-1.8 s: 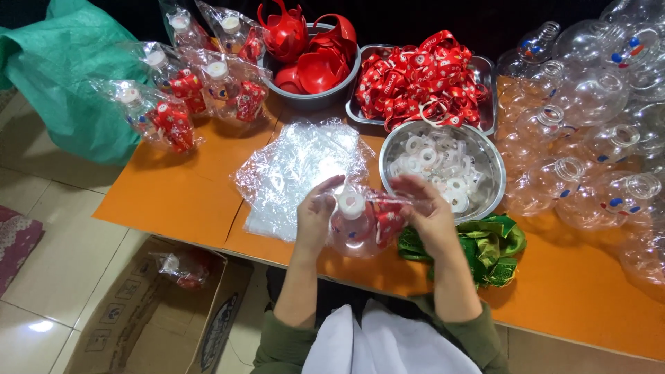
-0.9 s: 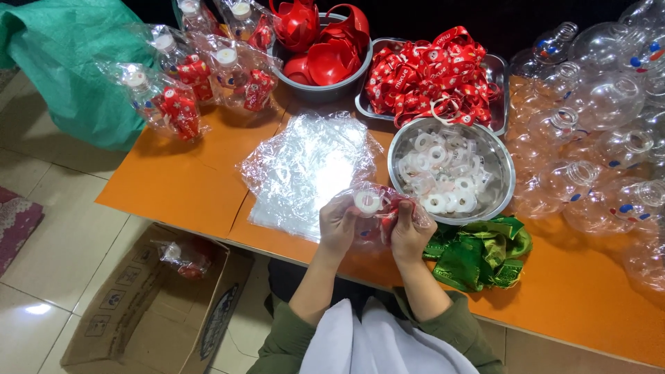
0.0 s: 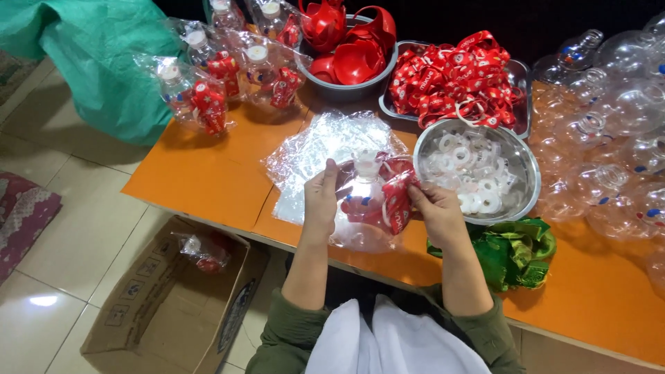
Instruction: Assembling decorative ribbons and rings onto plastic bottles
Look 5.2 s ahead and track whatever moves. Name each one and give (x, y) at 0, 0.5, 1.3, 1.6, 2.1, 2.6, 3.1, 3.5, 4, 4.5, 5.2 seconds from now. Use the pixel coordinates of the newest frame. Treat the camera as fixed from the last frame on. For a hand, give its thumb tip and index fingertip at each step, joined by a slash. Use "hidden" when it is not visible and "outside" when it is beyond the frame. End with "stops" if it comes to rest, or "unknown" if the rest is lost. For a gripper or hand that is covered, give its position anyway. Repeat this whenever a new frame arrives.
bagged bottle with red ribbon: (371, 199) (326, 164) (251, 109) (255, 114) (252, 111) (247, 107) stops
left hand: (330, 159)/(351, 163) (329, 201)/(281, 158) (251, 134)/(236, 137) (251, 131)/(235, 136) (245, 136)/(230, 138) (277, 162)/(258, 150) (303, 172)/(285, 160) (305, 171)/(287, 163) (377, 192)/(374, 176) (501, 205)/(505, 189) (553, 199)/(562, 159)
right hand: (408, 186)/(403, 191) (370, 143)/(364, 139) (271, 112)/(266, 105) (270, 140)/(277, 120) (267, 136)/(273, 120) (304, 164)/(314, 138) (333, 195)/(325, 164) (334, 216)/(326, 172) (396, 212)/(394, 183) (537, 212)/(538, 206) (571, 185)/(631, 155)

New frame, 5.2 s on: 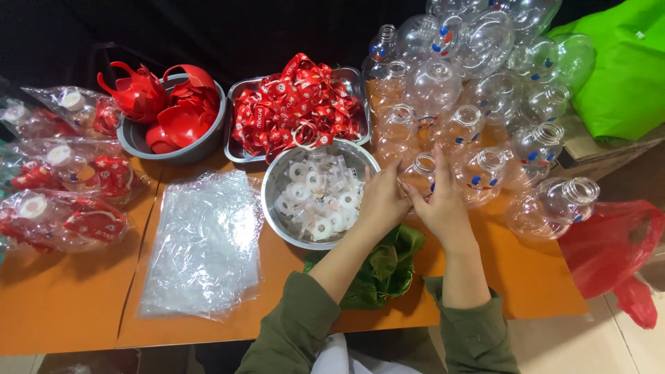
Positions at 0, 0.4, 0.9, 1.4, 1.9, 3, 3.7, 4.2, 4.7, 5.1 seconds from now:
clear snowman-shaped bottle: (418, 179) (411, 195) (315, 207) (256, 241) (262, 249) (295, 259) (274, 247) (288, 260) (253, 237) (261, 240)
green cloth with gold trim: (379, 270) (379, 270) (379, 270) (379, 270) (331, 289) (314, 288) (280, 277) (308, 282) (263, 266) (271, 267)
left hand: (407, 199)/(400, 160) (409, 220)/(388, 172) (289, 223)/(280, 195) (221, 254)/(240, 216) (227, 263)/(241, 230) (275, 281)/(268, 241) (250, 268)/(238, 229) (262, 276)/(256, 231) (225, 256)/(226, 233) (241, 260)/(242, 235)
right hand: (406, 187)/(437, 144) (404, 209)/(437, 163) (313, 263)/(345, 198) (357, 243)/(396, 210) (338, 281)/(342, 267) (310, 250)/(301, 254) (272, 294)/(266, 283) (308, 247)/(300, 245) (258, 308)/(257, 289) (273, 286)/(265, 280)

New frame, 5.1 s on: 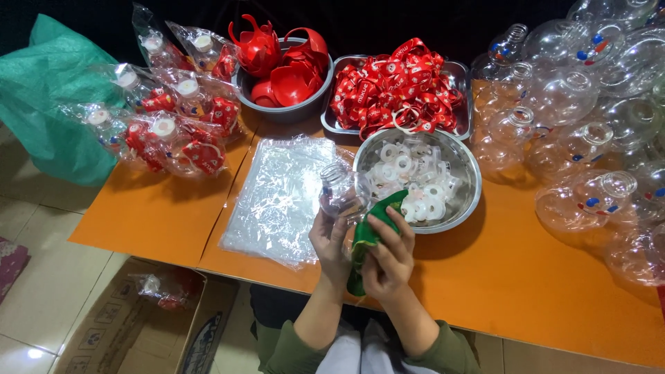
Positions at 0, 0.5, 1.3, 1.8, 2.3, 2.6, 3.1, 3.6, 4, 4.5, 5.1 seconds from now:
clear snowman-shaped bottle: (347, 208) (342, 213) (364, 220) (353, 215) (363, 227) (369, 234) (370, 233) (383, 219) (359, 209) (379, 242) (357, 223)
green cloth with gold trim: (372, 231) (373, 245) (402, 248) (383, 242) (395, 253) (396, 261) (400, 275) (401, 263) (369, 252) (404, 279) (374, 259)
left hand: (345, 217)/(344, 195) (316, 213)/(341, 194) (349, 227)/(350, 196) (354, 223)/(331, 200) (372, 244)/(343, 196) (370, 246)/(350, 199) (387, 266)/(351, 191) (367, 232)/(359, 194) (374, 223)/(353, 196) (386, 270)/(380, 217) (359, 229)/(356, 202)
right hand: (368, 250)/(361, 242) (389, 231)/(392, 206) (417, 255)/(412, 224) (369, 266)/(368, 261) (411, 233)/(395, 215) (405, 226)/(393, 217) (402, 233)/(383, 222) (429, 223)/(414, 215) (374, 242)/(372, 239) (404, 221)/(403, 213) (383, 236)/(380, 221)

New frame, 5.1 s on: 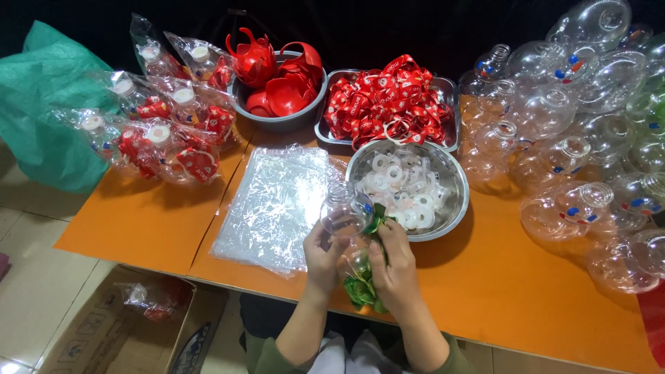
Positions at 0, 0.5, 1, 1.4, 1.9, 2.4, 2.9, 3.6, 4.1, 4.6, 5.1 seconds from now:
clear snowman-shaped bottle: (348, 231) (349, 238) (321, 215) (331, 221) (343, 221) (330, 221) (321, 214) (330, 226) (345, 237) (345, 227) (355, 248)
green cloth with gold trim: (365, 266) (369, 274) (348, 258) (355, 259) (368, 255) (353, 251) (353, 275) (364, 267) (358, 265) (344, 261) (381, 279)
left hand: (351, 236)/(347, 211) (340, 251)/(350, 220) (297, 226)/(320, 204) (313, 233)/(337, 211) (341, 220)/(347, 199) (315, 215)/(353, 209) (314, 227)/(305, 199) (338, 236)/(327, 206) (370, 259)/(339, 204) (349, 245)/(334, 206) (367, 279)/(353, 222)
right hand: (373, 244)/(370, 229) (384, 238)/(374, 222) (358, 251)/(367, 219) (373, 250)/(367, 219) (388, 232)/(386, 212) (369, 246)/(384, 207) (364, 269)/(356, 251) (380, 255)/(380, 246) (371, 238)/(363, 226) (356, 245)/(359, 210) (386, 202)/(364, 196)

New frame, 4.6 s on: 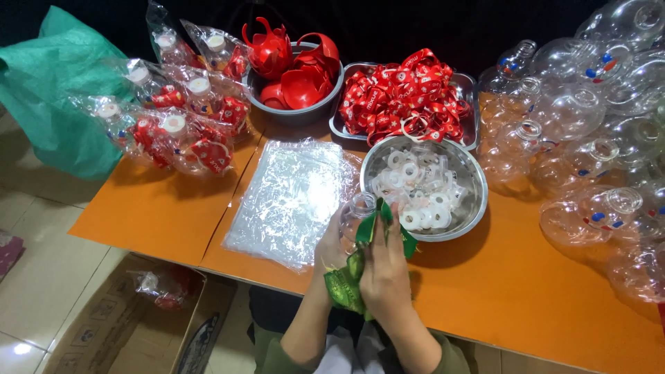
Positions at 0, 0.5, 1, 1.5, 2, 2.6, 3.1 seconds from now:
clear snowman-shaped bottle: (359, 226) (371, 249) (343, 224) (364, 242) (369, 226) (348, 235) (367, 256)
green cloth with gold trim: (359, 262) (396, 282) (356, 261) (388, 277) (379, 271) (358, 270) (397, 293)
left hand: (364, 246)/(349, 205) (382, 281)/(369, 222) (360, 226)/(343, 205) (381, 265)/(360, 201) (359, 233)/(350, 204) (352, 236)/(349, 212) (380, 281)/(371, 227)
right hand: (372, 246)/(377, 210) (404, 203)/(381, 196) (365, 247)/(374, 212) (398, 240)/(391, 227) (389, 242)/(390, 228) (363, 267)/(361, 243) (404, 224)/(404, 209)

